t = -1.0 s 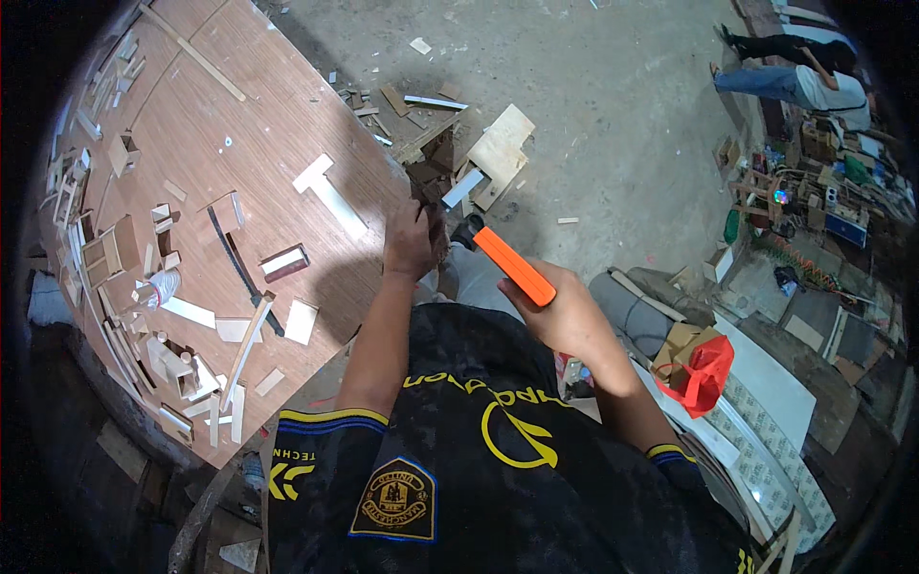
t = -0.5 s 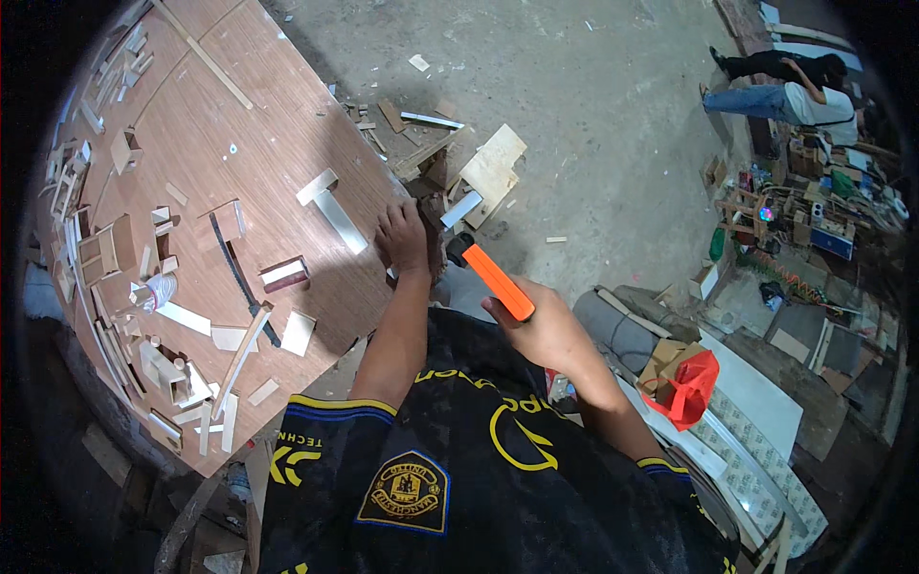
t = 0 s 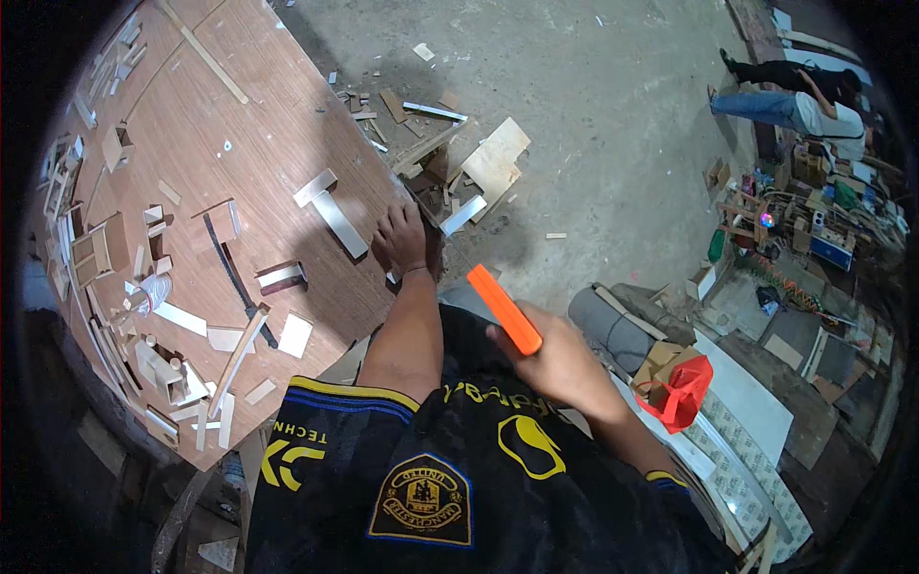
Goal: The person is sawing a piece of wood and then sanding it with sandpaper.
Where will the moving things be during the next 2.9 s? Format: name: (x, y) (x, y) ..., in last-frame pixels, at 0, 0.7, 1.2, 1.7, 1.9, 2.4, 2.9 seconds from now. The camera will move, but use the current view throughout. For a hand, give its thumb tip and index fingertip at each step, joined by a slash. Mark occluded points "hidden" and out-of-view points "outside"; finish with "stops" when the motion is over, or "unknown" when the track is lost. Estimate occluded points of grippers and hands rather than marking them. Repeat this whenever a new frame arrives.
hand saw with orange handle: (485, 286) (495, 282) (493, 276) (529, 311) (495, 274) (496, 282) (527, 320)
right hand: (499, 335)/(510, 324) (511, 335)/(519, 323) (510, 330)/(519, 318) (536, 355)/(544, 342) (510, 327)/(520, 319) (512, 335)/(521, 320) (539, 370)/(541, 338)

